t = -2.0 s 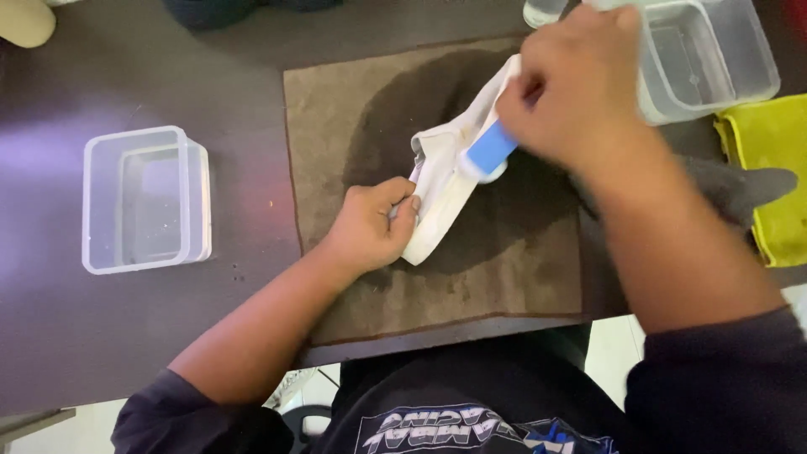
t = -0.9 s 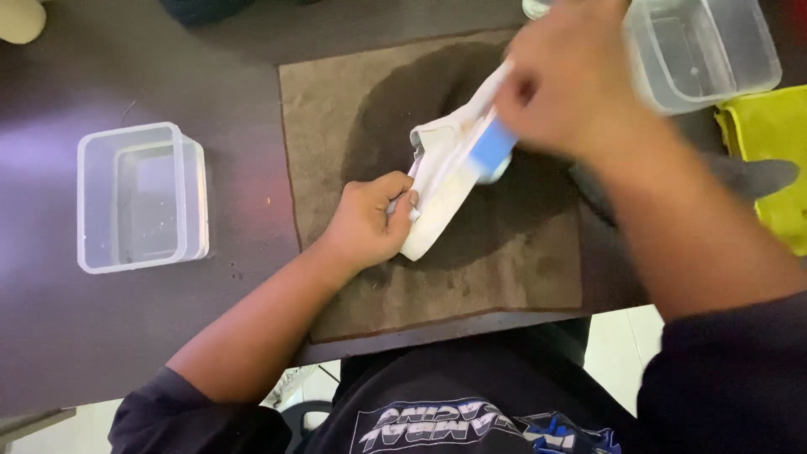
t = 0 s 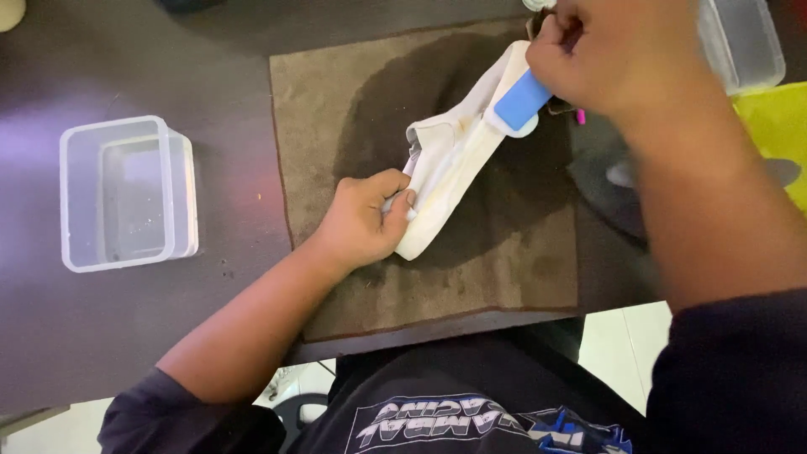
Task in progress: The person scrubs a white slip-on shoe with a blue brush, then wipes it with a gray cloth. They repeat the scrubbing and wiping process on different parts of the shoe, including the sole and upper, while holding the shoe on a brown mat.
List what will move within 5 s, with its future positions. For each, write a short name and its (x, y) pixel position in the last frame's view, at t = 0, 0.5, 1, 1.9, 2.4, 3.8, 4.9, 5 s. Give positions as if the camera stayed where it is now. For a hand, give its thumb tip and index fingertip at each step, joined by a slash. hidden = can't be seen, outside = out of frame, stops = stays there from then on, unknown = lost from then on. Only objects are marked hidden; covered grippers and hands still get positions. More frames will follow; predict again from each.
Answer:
white slip-on shoe: (459, 149) (453, 153) (430, 160) (464, 148) (461, 148) (456, 147) (456, 147) (448, 152)
blue scrub brush with red handle: (535, 88) (505, 127) (461, 196) (599, 132) (582, 126) (556, 152) stops
gray cloth: (608, 183) (608, 183) (608, 183) (608, 183) (608, 183) (662, 175) (636, 120) (581, 84)
left hand: (405, 197)/(405, 204) (406, 197)/(404, 206) (404, 196)/(405, 205) (398, 191)/(401, 200) stops
right hand: (557, 31)/(585, 54) (528, 66)/(550, 72) (458, 134)/(475, 142) (611, 143)/(608, 149) (569, 142)/(588, 147) (656, 164)/(713, 127) (670, 130)/(745, 51) (619, 88)/(678, 11)

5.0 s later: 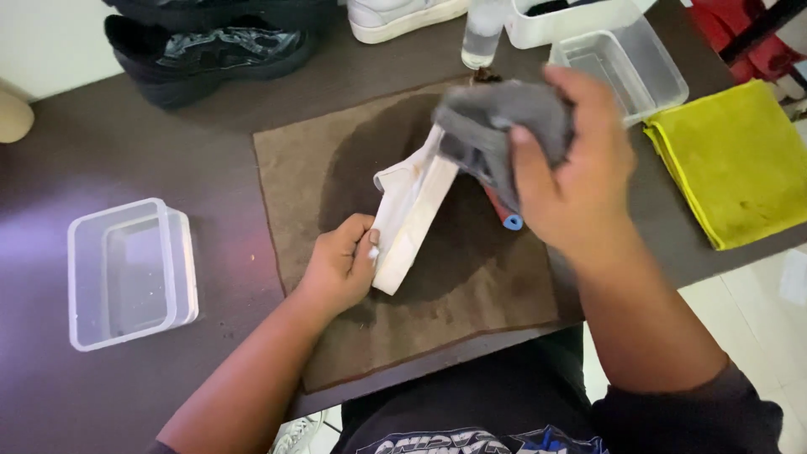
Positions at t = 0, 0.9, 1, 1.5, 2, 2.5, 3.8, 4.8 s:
white slip-on shoe: (414, 195) (425, 183) (427, 187) (407, 210) (423, 179) (426, 169) (421, 176) (424, 188)
gray cloth: (502, 130) (401, 241) (396, 259) (462, 177) (404, 232) (434, 237) (406, 224) (403, 250)
right hand: (525, 130)/(553, 72) (416, 261)/(405, 223) (410, 277)/(397, 241) (497, 159)/(494, 122) (416, 251)/(403, 210) (441, 220)/(439, 187) (422, 235)/(407, 199) (413, 264)/(396, 228)

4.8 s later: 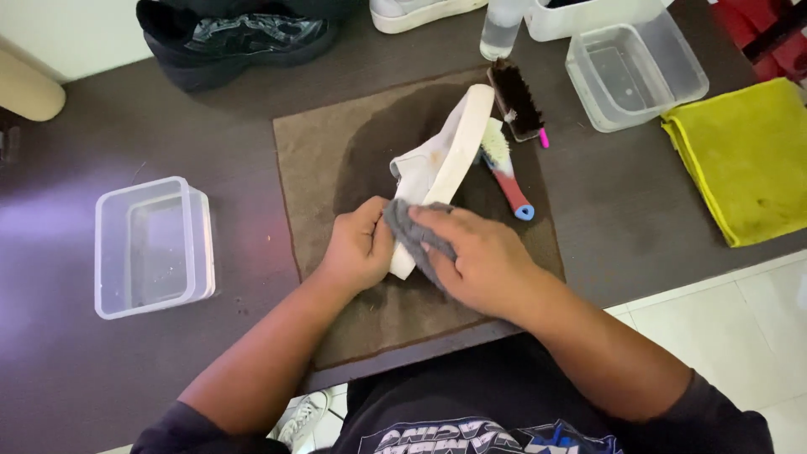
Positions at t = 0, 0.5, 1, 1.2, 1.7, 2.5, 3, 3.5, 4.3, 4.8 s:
white slip-on shoe: (439, 174) (422, 186) (442, 176) (440, 176) (439, 159) (425, 194) (436, 173) (440, 172) (441, 179) (430, 186)
gray cloth: (416, 232) (454, 169) (418, 253) (411, 276) (439, 212) (462, 165) (434, 237) (436, 252) (426, 268) (467, 174)
right hand: (426, 246)/(410, 210) (467, 160)/(457, 125) (427, 251)/(405, 222) (414, 276)/(392, 247) (448, 207)/(432, 175) (481, 169)/(480, 127) (443, 235)/(424, 200) (435, 233)/(428, 202) (426, 265)/(410, 238) (474, 157)/(473, 124)

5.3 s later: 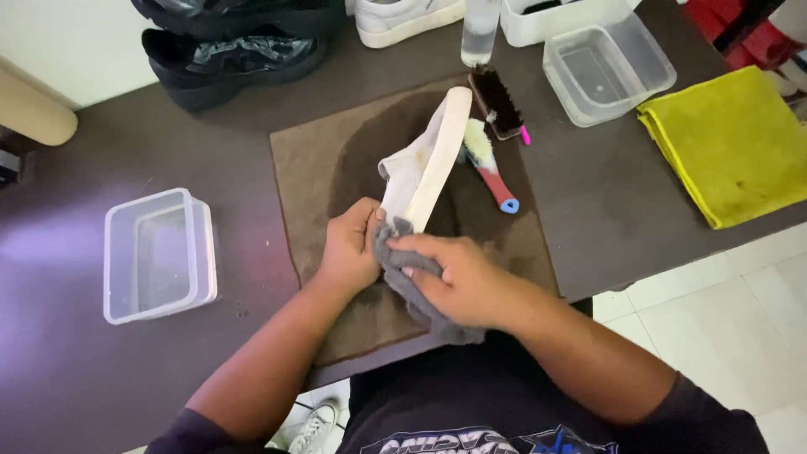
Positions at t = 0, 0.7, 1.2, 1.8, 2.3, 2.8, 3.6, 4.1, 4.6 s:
white slip-on shoe: (422, 177) (419, 179) (419, 180) (416, 173) (396, 139) (410, 106) (418, 221) (407, 202) (409, 195)
gray cloth: (410, 277) (645, 155) (599, 165) (621, 175) stops
left hand: (374, 209)/(385, 226) (378, 215)/(381, 230) (370, 214)/(386, 227) (370, 216)/(381, 220) (385, 224)/(390, 226) (404, 223)/(406, 200) (378, 255)/(371, 200) (376, 233)/(371, 208) (385, 224)/(384, 202)
right hand: (412, 274)/(396, 251) (657, 168)/(707, 110) (570, 187)/(594, 150) (474, 148)/(481, 140) (418, 236)/(423, 188) (450, 180)/(449, 139) (450, 177)/(447, 138) (452, 142)/(455, 122) (456, 141)/(452, 127)

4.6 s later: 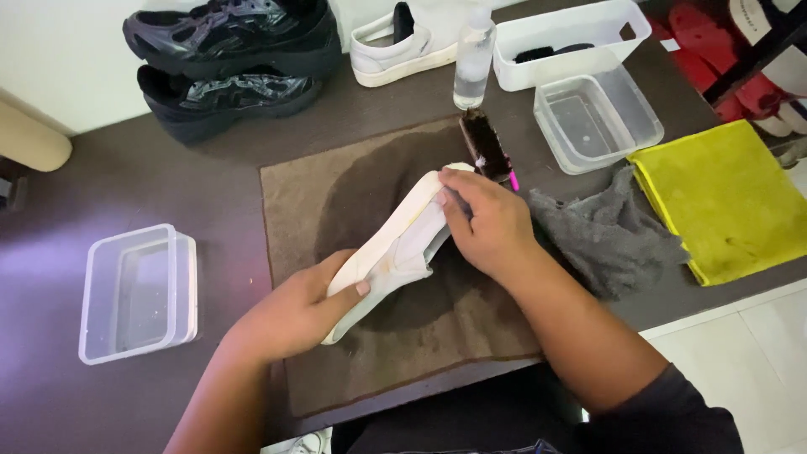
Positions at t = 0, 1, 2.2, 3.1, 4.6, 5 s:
white slip-on shoe: (393, 250) (388, 253) (379, 257) (379, 249) (389, 248) (389, 247)
blue scrub brush with red handle: (462, 169) (462, 169) (484, 188) (478, 181) (485, 187) (486, 190)
left hand: (365, 285)/(368, 255) (353, 286)/(369, 245) (327, 270)/(352, 260) (323, 268)/(330, 236) (340, 276)/(337, 240) (336, 270)/(335, 244)
right hand: (443, 194)/(440, 178) (450, 219)/(441, 196) (490, 206)/(501, 193) (490, 200)/(487, 190) (497, 205)/(497, 188) (497, 207)/(497, 191)

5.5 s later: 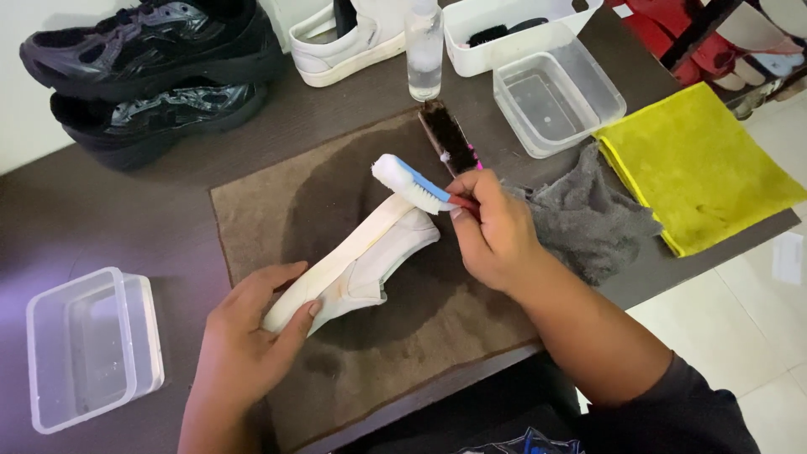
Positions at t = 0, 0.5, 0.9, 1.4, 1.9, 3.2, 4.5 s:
blue scrub brush with red handle: (441, 197) (439, 199) (438, 201) (443, 204) (422, 215) (431, 203) (437, 202)
right hand: (460, 211)/(455, 191) (456, 213)/(453, 195) (453, 215)/(449, 197) (453, 219)/(447, 201) (438, 231)/(434, 214) (458, 218)/(433, 193) (461, 218)/(442, 194)

